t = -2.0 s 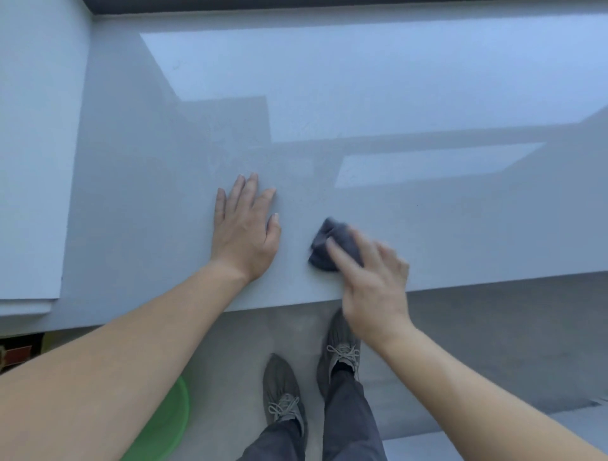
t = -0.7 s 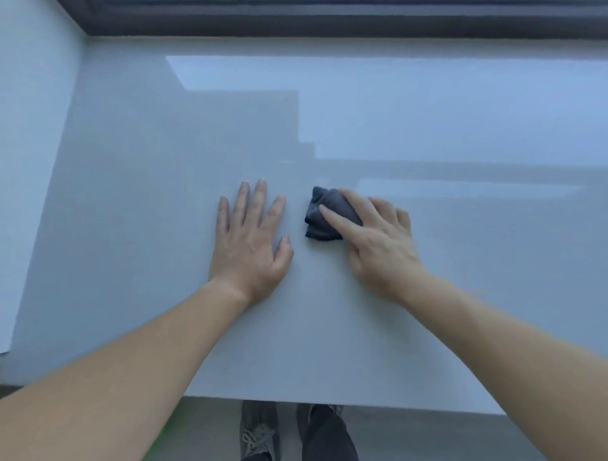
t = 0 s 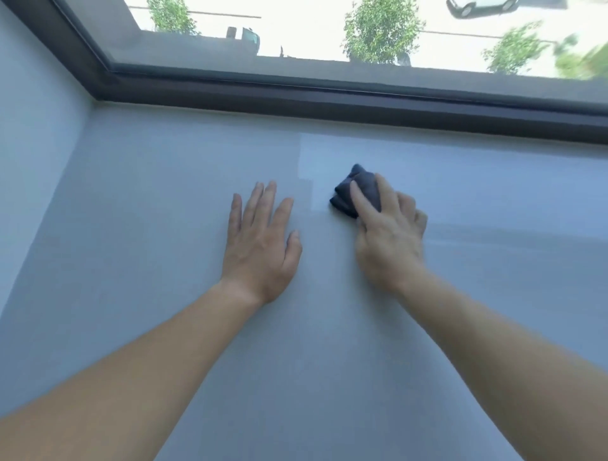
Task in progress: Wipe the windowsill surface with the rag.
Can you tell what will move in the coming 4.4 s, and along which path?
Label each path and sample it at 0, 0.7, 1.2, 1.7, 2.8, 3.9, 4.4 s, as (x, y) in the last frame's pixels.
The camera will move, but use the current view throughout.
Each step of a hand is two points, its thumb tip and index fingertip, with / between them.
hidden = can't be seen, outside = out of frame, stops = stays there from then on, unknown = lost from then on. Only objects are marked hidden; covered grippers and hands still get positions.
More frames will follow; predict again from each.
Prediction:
dark gray rag: (358, 193) (368, 138) (423, 146) (403, 188) (423, 251) (379, 389) outside
left hand: (293, 230)/(285, 199) (299, 216)/(285, 183) (303, 216)/(286, 183) (314, 252)/(305, 224) (345, 296)/(333, 258) (320, 345)/(317, 300) (308, 421)/(309, 360)
right hand: (367, 225)/(354, 185) (381, 162)/(365, 131) (424, 171)/(419, 139) (412, 221)/(399, 183) (445, 289)/(421, 246) (390, 416)/(379, 385) outside

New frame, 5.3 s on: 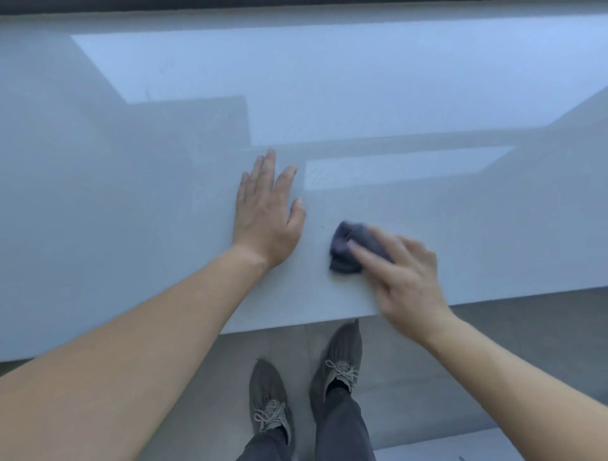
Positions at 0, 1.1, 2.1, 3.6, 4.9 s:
dark gray rag: (357, 248) (338, 146) (318, 15) (362, 98) (403, 172)
left hand: (294, 200)/(287, 166) (295, 175)/(276, 143) (287, 72)/(267, 48) (330, 135)/(314, 114) (327, 163)/(313, 139)
right hand: (371, 264)/(354, 242) (355, 169)/(331, 142) (323, 29)/(314, 8) (385, 120)/(358, 92) (424, 198)/(401, 170)

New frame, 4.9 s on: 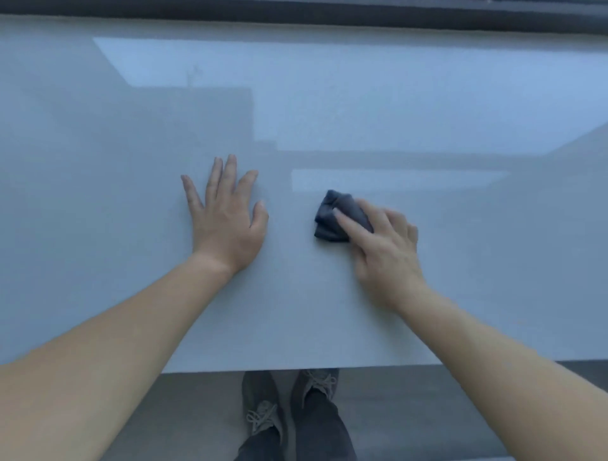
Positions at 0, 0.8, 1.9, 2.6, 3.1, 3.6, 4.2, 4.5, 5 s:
dark gray rag: (342, 217) (330, 327) (389, 254) (422, 138) (374, 115) (341, 70) (424, 38) (410, 56) (461, 63)
left hand: (257, 203)/(250, 173) (254, 288)/(249, 249) (327, 245)/(313, 207) (349, 226)/(335, 194) (334, 120)/(318, 93) (333, 119)/(316, 91) (332, 121)/(315, 90) (334, 119)/(324, 89) (354, 148)/(336, 121)
right hand: (362, 246)/(340, 215) (353, 354)/(327, 320) (407, 285)/(386, 249) (426, 170)/(419, 131) (388, 142)/(373, 109) (356, 94)/(338, 65) (432, 53)/(423, 28) (421, 73)/(411, 48) (467, 89)/(462, 56)

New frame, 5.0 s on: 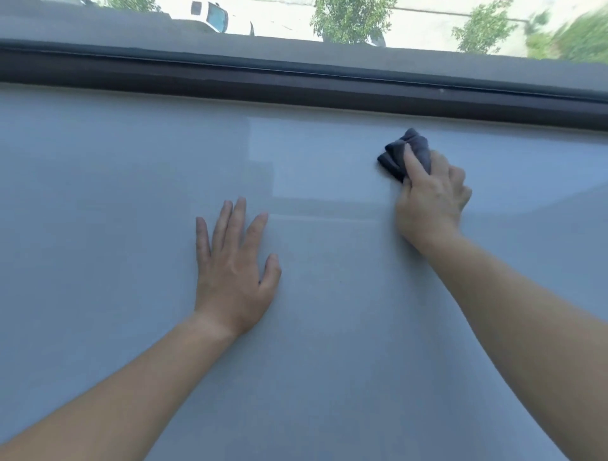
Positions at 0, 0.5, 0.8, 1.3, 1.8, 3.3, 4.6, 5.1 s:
dark gray rag: (406, 157) (397, 181) (380, 225) (412, 227) (402, 294) outside (459, 308) (464, 237)
left hand: (270, 255)/(258, 217) (298, 311)/(283, 267) (298, 311)/(283, 267) (302, 308)/(284, 263) (291, 362)/(282, 314) (279, 425)/(271, 360) (362, 391)/(348, 343) (356, 295)/(343, 250)
right hand: (412, 184)/(407, 149) (405, 214)/(396, 173) (400, 258)/(380, 218) (422, 262)/(411, 219) (407, 330)/(401, 286) outside (474, 345)/(459, 302) (466, 271)/(462, 229)

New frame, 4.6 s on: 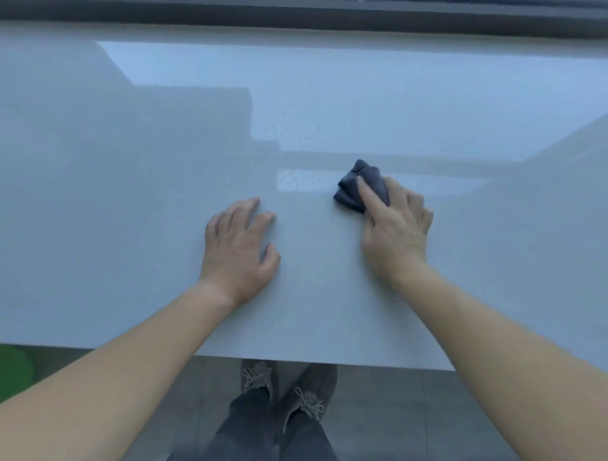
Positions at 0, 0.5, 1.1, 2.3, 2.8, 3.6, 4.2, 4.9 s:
dark gray rag: (362, 187) (371, 128) (323, 107) (356, 56) (399, 57) (403, 101) (392, 139) (405, 179)
left hand: (268, 246)/(266, 218) (272, 178)/(265, 144) (277, 102)/(269, 71) (278, 101)/(269, 73) (287, 103)/(277, 87) (328, 179)/(314, 152) (325, 180)/(315, 151) (309, 269)/(302, 236)
right hand: (375, 219)/(362, 182) (374, 160)/(371, 121) (336, 129)/(320, 101) (366, 72)/(356, 48) (407, 77)/(397, 49) (420, 125)/(403, 95) (400, 166)/(391, 134) (408, 205)/(403, 175)

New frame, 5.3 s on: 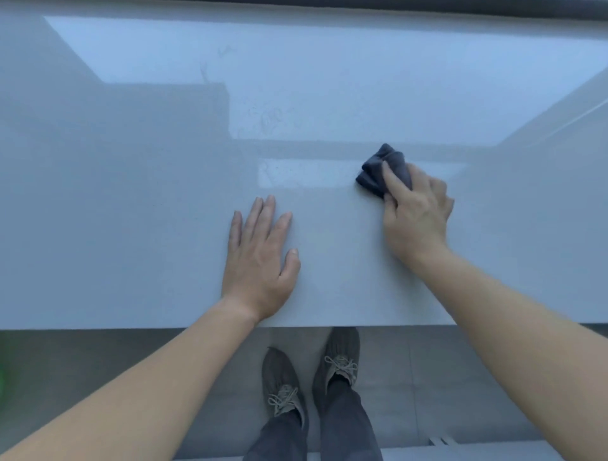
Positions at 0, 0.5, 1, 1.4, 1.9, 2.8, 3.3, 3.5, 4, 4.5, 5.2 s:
dark gray rag: (384, 172) (373, 235) (378, 286) (391, 277) (395, 224) (396, 123) (412, 36) (364, 29) (406, 29) (409, 58) (419, 105)
left hand: (291, 249)/(284, 211) (293, 246)/(285, 210) (320, 234)/(309, 202) (350, 212)/(341, 176) (349, 178)/(341, 172) (346, 157)/(334, 138) (351, 82)/(336, 59) (351, 82)/(334, 61) (349, 86)/(333, 64) (348, 85)/(333, 62) (369, 128)/(354, 109)
right hand: (392, 196)/(386, 166) (379, 269)/(371, 232) (391, 315)/(374, 281) (406, 304)/(390, 270) (404, 250)/(390, 221) (414, 144)/(393, 115) (424, 56)/(411, 30) (374, 47)/(363, 22) (414, 47)/(405, 22) (422, 75)/(406, 52) (431, 136)/(418, 101)

